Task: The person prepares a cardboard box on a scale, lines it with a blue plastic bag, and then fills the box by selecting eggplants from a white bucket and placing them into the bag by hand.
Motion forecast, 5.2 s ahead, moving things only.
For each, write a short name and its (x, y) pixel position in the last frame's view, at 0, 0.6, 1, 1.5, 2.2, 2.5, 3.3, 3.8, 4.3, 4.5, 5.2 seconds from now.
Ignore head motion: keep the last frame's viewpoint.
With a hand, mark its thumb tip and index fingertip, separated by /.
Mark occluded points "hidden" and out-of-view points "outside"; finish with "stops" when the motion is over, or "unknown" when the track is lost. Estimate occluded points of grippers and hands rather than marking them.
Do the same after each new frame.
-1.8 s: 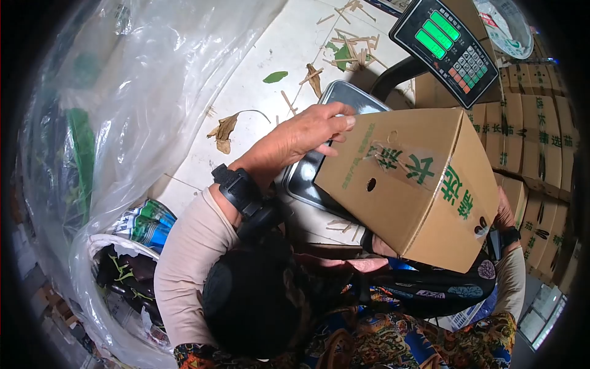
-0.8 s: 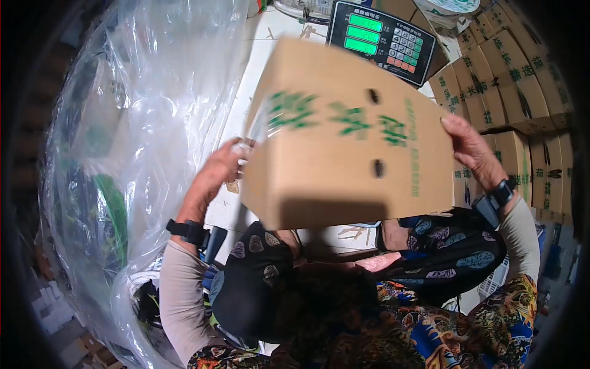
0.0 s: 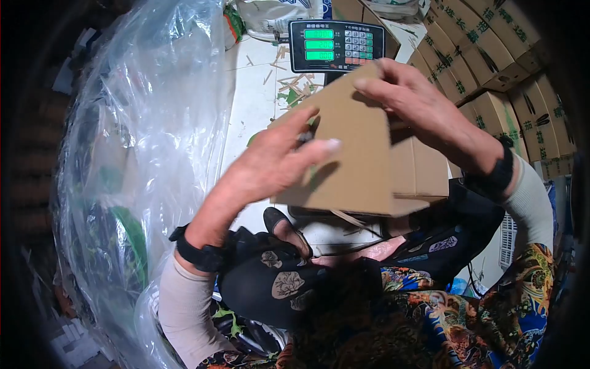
cardboard box with green print: (369, 157) (319, 142) (327, 150) (324, 153) (342, 170) (361, 164) (338, 165) (339, 166) (395, 158) stops
left hand: (332, 143)/(319, 109) (237, 139)/(237, 121) (236, 151)/(243, 130) (261, 164)/(241, 148) (265, 112)/(248, 90) (320, 151)/(279, 122) (273, 144)/(268, 137) (293, 146)/(287, 135) (275, 150)/(270, 141) (276, 150)/(269, 143) (406, 188)/(382, 162)
right hand: (357, 82)/(366, 94) (345, 111)/(342, 72) (402, 127)/(394, 129) (402, 133)/(411, 123) (391, 146)/(391, 145) (408, 164)/(408, 157) (407, 151)/(410, 145) (362, 163)/(369, 158) (487, 149)/(473, 140) (487, 182)/(485, 180) (439, 212)/(447, 199)

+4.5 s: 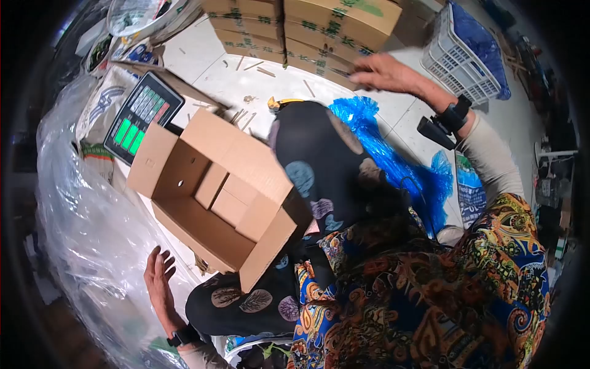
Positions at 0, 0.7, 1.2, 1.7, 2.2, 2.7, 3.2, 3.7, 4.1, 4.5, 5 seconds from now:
blue plastic bag: (396, 161) (396, 161) (396, 161) (396, 161) (358, 139) (393, 125) (358, 115) (83, 200) (71, 234) (105, 239) (104, 292)
left hand: (158, 256)/(159, 247) (195, 244)/(183, 225) (203, 237)/(192, 219) (275, 214)/(262, 187) (253, 209)/(244, 189) (262, 198)/(253, 171) (284, 98)/(285, 89) (38, 248)/(38, 225) (41, 288)/(34, 277) (66, 271)/(64, 260) (88, 269)/(86, 255)
right hand: (352, 78)/(355, 75) (355, 137)/(354, 118) (348, 110)/(349, 111) (354, 92)/(354, 85) (337, 126)/(333, 119) (351, 113)/(344, 116) (339, 89)/(299, 54) (291, 136)/(261, 111) (187, 200)/(168, 186) (204, 242)/(198, 236) (184, 213)/(170, 167)

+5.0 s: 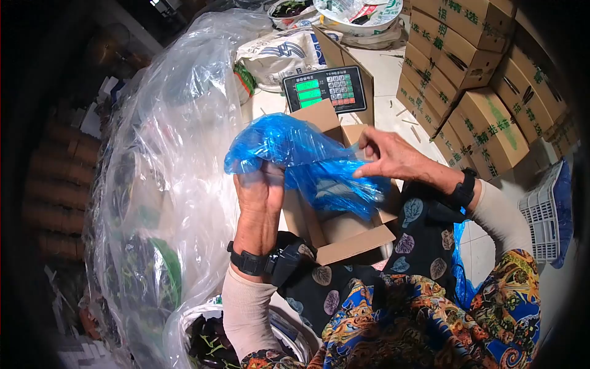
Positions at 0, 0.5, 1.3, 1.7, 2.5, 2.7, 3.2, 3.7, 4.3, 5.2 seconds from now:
blue plastic bag: (304, 161) (307, 157) (358, 203) (353, 200) (379, 234) (380, 241) (377, 233) (359, 244) (345, 215) (335, 180)
left hand: (254, 137)/(259, 128) (247, 150)/(248, 139) (375, 212)/(340, 153) (318, 176)/(320, 178) (367, 213)/(358, 191) (407, 228)/(390, 211) (299, 187)/(307, 192) (307, 217)/(309, 222) (311, 216)/(305, 190) (239, 141)/(243, 143)
right hand: (360, 177)/(365, 146) (351, 122)/(345, 123) (368, 144)/(359, 130) (389, 144)/(385, 140) (424, 188)/(427, 183) (422, 203)/(425, 198) (465, 270)/(460, 263) (373, 180)/(369, 168) (384, 148)/(375, 150) (352, 84)/(362, 95)

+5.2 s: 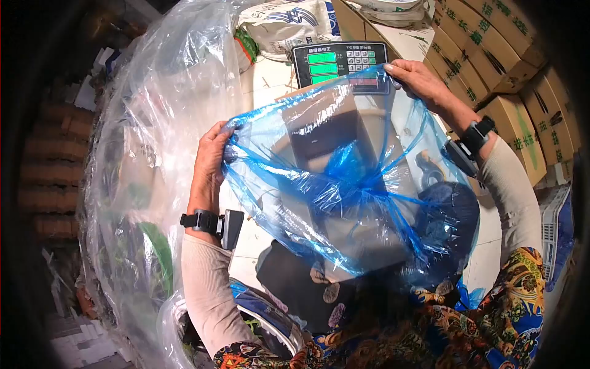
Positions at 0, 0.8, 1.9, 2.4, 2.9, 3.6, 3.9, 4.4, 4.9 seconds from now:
cardboard box with green print: (346, 180) (346, 180) (346, 180) (346, 180) (346, 180) (346, 180) (348, 195) (356, 204) (359, 209)
blue plastic bag: (350, 180) (346, 185) (345, 172) (351, 199) (340, 201) (344, 195) (346, 192) (358, 203) (362, 198)
left hand: (234, 125)/(239, 126) (271, 171)/(274, 175) (290, 282)/(293, 252) (291, 236)/(306, 225) (257, 254)/(260, 250) (260, 218)/(274, 214) (286, 228)/(285, 208) (296, 241)/(297, 223) (308, 248)/(313, 230)
right hand: (384, 66)/(394, 81) (383, 109)/(387, 110) (396, 235)/(392, 225) (398, 294)/(398, 282) (363, 297)/(353, 290) (411, 282)/(410, 279) (423, 214)/(425, 210) (415, 212)/(412, 201) (365, 177)/(365, 174)

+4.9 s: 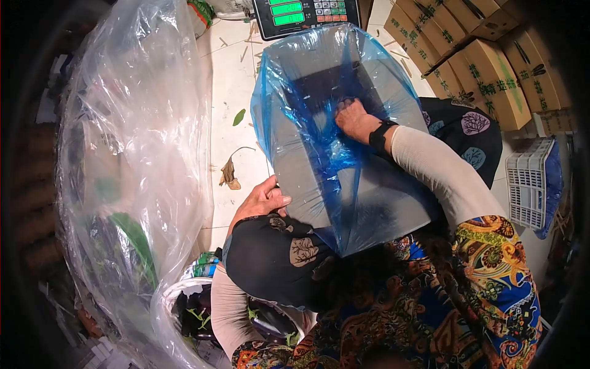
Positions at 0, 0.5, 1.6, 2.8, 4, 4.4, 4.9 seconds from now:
cardboard box with green print: (346, 143) (345, 141) (344, 139) (340, 139) (335, 142) (347, 95) (347, 86)
blue plastic bag: (341, 143) (344, 144) (343, 138) (340, 137) (333, 146) (322, 121) (322, 121)
left hand: (292, 199)/(294, 178) (292, 197)/(294, 176) (290, 197)/(291, 176) (291, 197)/(292, 178) (282, 193)/(285, 177) (244, 201)/(245, 190) (253, 305)/(246, 301)
right hand: (343, 118)/(342, 116) (345, 173)/(341, 168) (324, 162)/(321, 152) (329, 165)/(325, 159) (361, 190)/(356, 179) (379, 155)/(373, 153) (358, 149)/(353, 144)

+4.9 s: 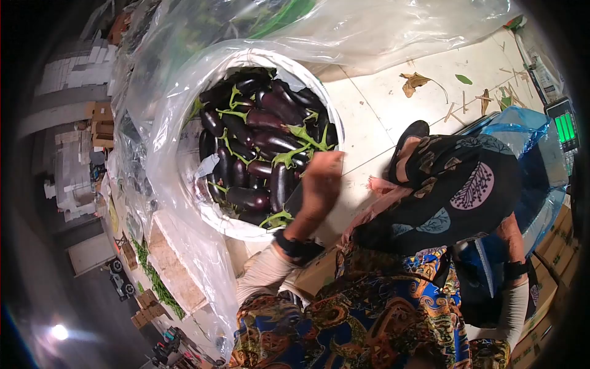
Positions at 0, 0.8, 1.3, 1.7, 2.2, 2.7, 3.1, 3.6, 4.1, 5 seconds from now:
cardboard box with green print: (527, 184) (526, 187) (529, 184) (531, 181) (531, 181) (531, 183) (529, 184) (522, 184) (513, 199) (513, 199)
dark purple eggplant: (280, 185) (265, 185) (285, 182) (261, 176) (236, 167) (227, 170) (227, 170) hidden hidden hidden
dark purple eggplant: (264, 171) (264, 171) (264, 171) (264, 171) (264, 171) (277, 173) (275, 174) (250, 139) (562, 175) (537, 227)
left hand: (339, 165)/(340, 154) (272, 179)/(252, 162) (291, 183)/(273, 157) (267, 178)/(247, 154) (237, 171)/(221, 158) (258, 165)/(256, 163) (266, 162)/(255, 167) (221, 128)/(225, 110) (511, 60)/(480, 24) (554, 221)/(552, 191)
right hand: (492, 208)/(490, 201) (487, 220)/(489, 213) (491, 220)/(492, 214) (495, 222)/(496, 209) (495, 222)/(496, 212) (494, 222)/(496, 209) (494, 222)/(495, 214) (489, 216)/(491, 209) (552, 226)/(552, 213) (537, 229)/(541, 200)

